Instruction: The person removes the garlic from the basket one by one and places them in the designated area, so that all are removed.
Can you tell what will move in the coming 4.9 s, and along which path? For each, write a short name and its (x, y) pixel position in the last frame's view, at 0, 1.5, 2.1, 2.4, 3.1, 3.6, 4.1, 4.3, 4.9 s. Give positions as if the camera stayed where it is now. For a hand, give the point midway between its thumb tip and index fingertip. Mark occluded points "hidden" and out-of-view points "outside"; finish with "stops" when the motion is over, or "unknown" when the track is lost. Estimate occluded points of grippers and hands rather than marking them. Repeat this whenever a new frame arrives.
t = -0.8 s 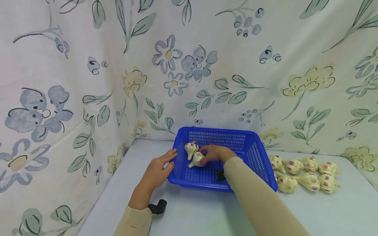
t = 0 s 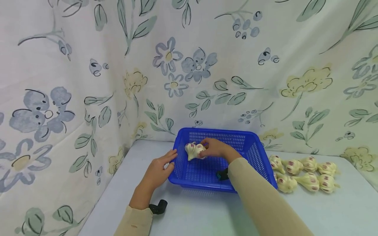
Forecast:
garlic bulb: (198, 151) (322, 180) (320, 192) (315, 193) (312, 191) stops
right hand: (199, 152) (325, 176) (321, 191) (317, 192) (312, 191) stops

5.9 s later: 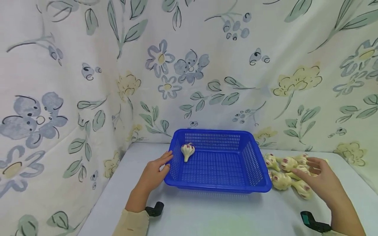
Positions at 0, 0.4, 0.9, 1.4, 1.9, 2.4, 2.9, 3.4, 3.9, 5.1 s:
right hand: (303, 163) (249, 136) (204, 121) (185, 139) (187, 148) (186, 153) (187, 159) (188, 160) (189, 159) (191, 152)

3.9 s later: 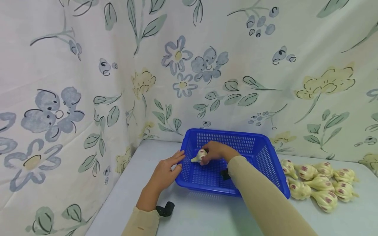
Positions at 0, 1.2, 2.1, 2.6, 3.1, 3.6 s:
garlic bulb: (201, 157) (205, 150) (322, 162) (368, 199) (357, 205) (348, 201)
right hand: (201, 160) (204, 153) (323, 162) (369, 198) (359, 205) (351, 201)

